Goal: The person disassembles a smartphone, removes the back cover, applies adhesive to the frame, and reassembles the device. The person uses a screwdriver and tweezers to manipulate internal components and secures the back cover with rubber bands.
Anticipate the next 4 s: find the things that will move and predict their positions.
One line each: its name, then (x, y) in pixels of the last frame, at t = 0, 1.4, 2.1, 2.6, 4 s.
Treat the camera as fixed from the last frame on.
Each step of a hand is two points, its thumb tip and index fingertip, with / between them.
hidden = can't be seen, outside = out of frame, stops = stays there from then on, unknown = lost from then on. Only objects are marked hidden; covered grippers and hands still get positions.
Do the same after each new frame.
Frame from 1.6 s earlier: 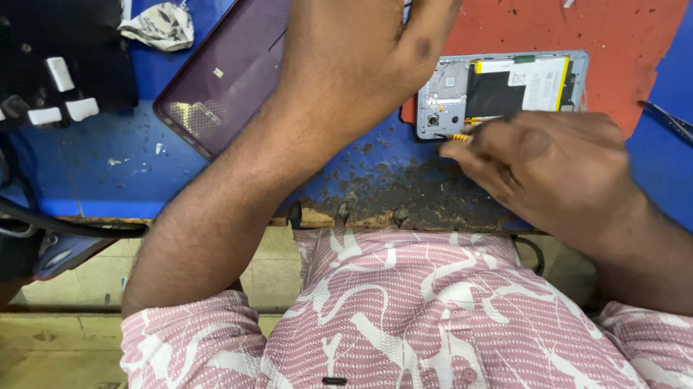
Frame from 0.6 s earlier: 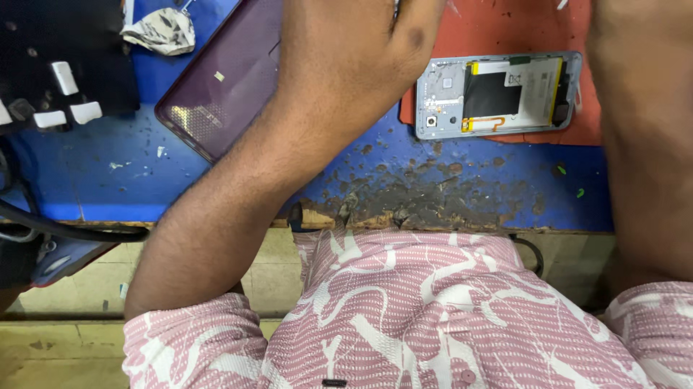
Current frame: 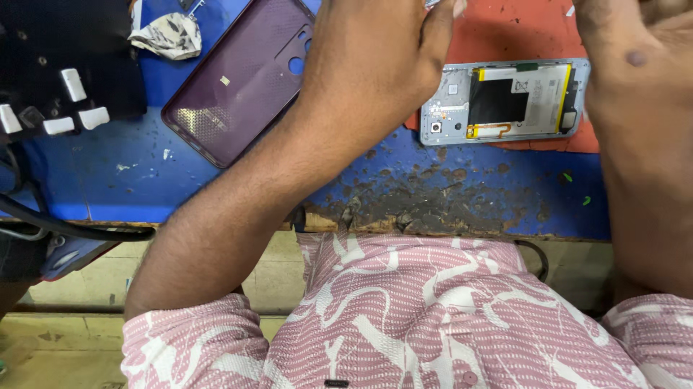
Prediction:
gold precision screwdriver: hidden (599, 24) (680, 20) (618, 65) (662, 60)
left hand: outside/(440, 8) (492, 36)/(478, 23) (501, 43)/(494, 30) (488, 23)/(503, 11) (510, 60)/(506, 47)
right hand: (585, 21)/(594, 57) (625, 27)/(586, 37) (568, 41)/(570, 34) (597, 42)/(593, 36) (638, 67)/(620, 69)

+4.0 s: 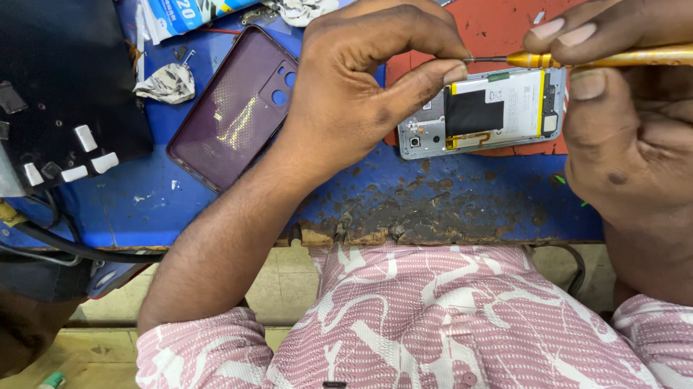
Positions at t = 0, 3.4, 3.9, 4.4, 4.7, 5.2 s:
gold precision screwdriver: (606, 57) hidden (391, 137) (454, 99) (494, 76) (582, 23)
black and blue camera lens cover: hidden hidden hidden (484, 46) (490, 93) (428, 133)
right hand: (584, 67)/(569, 69) (418, 147)/(425, 137) (420, 141)/(424, 120) (592, 29)/(581, 17) (514, 106)/(525, 80) (440, 158)/(430, 137)

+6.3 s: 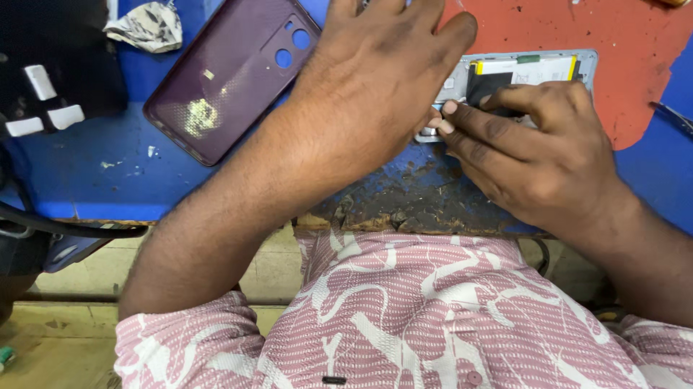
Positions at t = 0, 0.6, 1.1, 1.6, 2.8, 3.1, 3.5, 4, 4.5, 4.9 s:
opened light blue smartphone: (502, 82) (505, 94) (528, 29) (525, 12) (517, 17) (511, 21) (534, 49) (494, 73) (494, 105) (494, 105)
black and blue camera lens cover: (440, 119) (441, 110) hidden hidden hidden hidden (481, 55) (441, 79) (444, 98) (446, 115)
dark grey phone back cover: hidden hidden hidden hidden hidden hidden hidden outside (457, 41) (536, 63)
left hand: (427, 85)/(450, 35) (457, 69)/(448, 9) (469, 58)/outside (488, 11)/outside (496, 8)/outside (489, 7)/outside unknown
right hand: (457, 144)/(447, 127) (491, 146)/(504, 71) (523, 62)/(557, 14) (519, 53)/(589, 4) (520, 57)/outside (527, 57)/outside (541, 69)/(549, 66) (526, 103)/(533, 83) (502, 133)/(517, 91) (521, 97)/(531, 82)

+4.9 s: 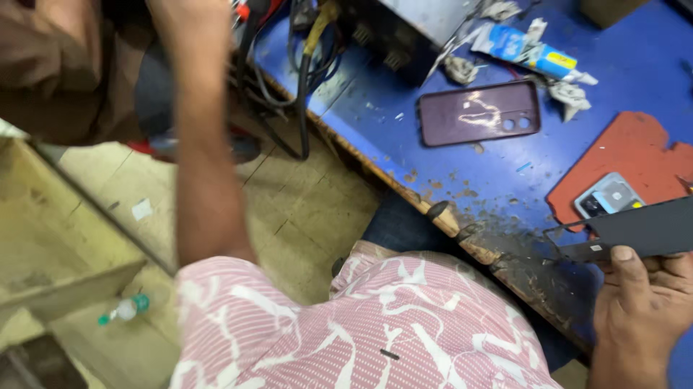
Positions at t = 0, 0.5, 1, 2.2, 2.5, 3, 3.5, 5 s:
dark grey phone back cover: (639, 230) (656, 215) (546, 214) (509, 270) (500, 279) (496, 283) (495, 283) (529, 265)
red glue bottle with needle tip: (251, 11) (237, 7) (498, 213) outside (670, 317) (662, 316) (654, 324) (654, 331)
left hand: (293, 36)/(273, 7) (231, 14)/(221, 4) (470, 223)/(486, 197) (558, 263)/(573, 268) (556, 278)/(556, 291) (549, 281)/(563, 297) (550, 280)/(563, 293) (565, 247)/(580, 254)
right hand: (617, 246)/(630, 240) (633, 237)/(639, 234) (542, 241)/(525, 205) (660, 341)/outside (646, 316)/(678, 291) (639, 324)/(671, 293) (637, 334)/(663, 299) (630, 323)/(663, 313)

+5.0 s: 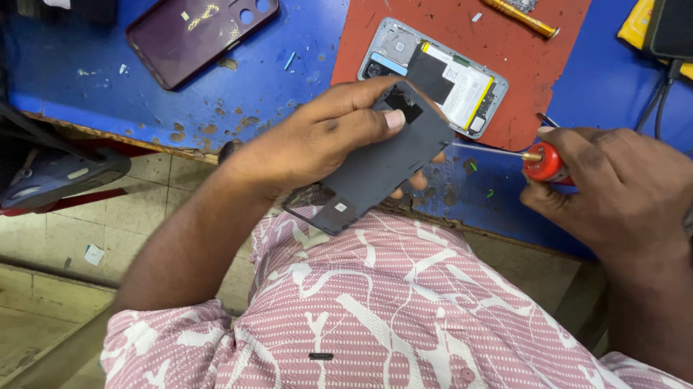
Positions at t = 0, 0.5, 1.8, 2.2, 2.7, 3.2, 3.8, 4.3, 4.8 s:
dark grey phone back cover: (374, 160) (392, 141) (381, 107) (373, 98) (357, 86) (370, 75) (355, 69) (356, 69) (349, 72)
red glue bottle with needle tip: (548, 163) (526, 165) (493, 187) (485, 193) (504, 192) (495, 158) (524, 158) (526, 163) (514, 173)
left hand: (397, 118)/(428, 116) (390, 88)/(419, 74) (358, 42)/(396, 24) (346, 29)/(382, 21) (308, 18)/outside (413, 184)/(405, 35) (388, 178)/(395, 28) (388, 176)/(398, 31) (385, 184)/(386, 27)
right hand: (528, 163)/(552, 137) (493, 177)/(531, 139) (467, 207)/(495, 163) (460, 211)/(489, 168) (477, 204)/(483, 167) (494, 172)/(470, 130) (501, 161)/(527, 131) (501, 171)/(530, 136) (492, 177)/(521, 144)

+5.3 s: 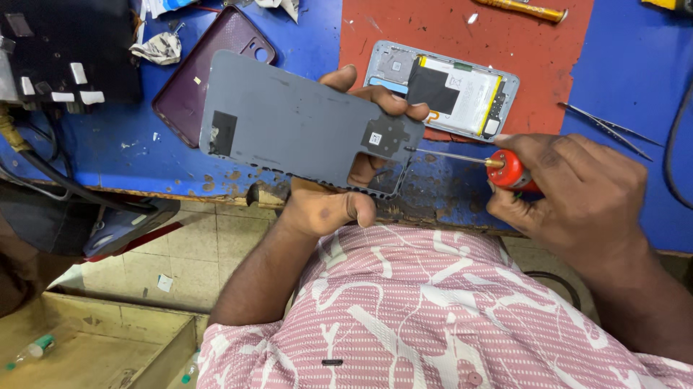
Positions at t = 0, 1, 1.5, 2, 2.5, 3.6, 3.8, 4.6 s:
dark grey phone back cover: (312, 122) (295, 124) (292, 146) (423, 163) (388, 166) stops
red glue bottle with needle tip: (511, 172) (484, 193) (497, 193) (531, 150) (550, 137) (531, 163) (535, 160) (524, 171)
left hand: (366, 219)/(349, 66) (357, 212)/(321, 65) (380, 217)/(312, 88) (364, 154)/(385, 84) (399, 153)/(404, 145) stops
right hand: (485, 188)/(512, 140) (468, 204)/(479, 165) (472, 212)/(469, 172) (519, 186)/(491, 140) (527, 144)/(548, 104) (511, 172)/(529, 135) (511, 170)/(535, 134) (501, 185)/(524, 143)

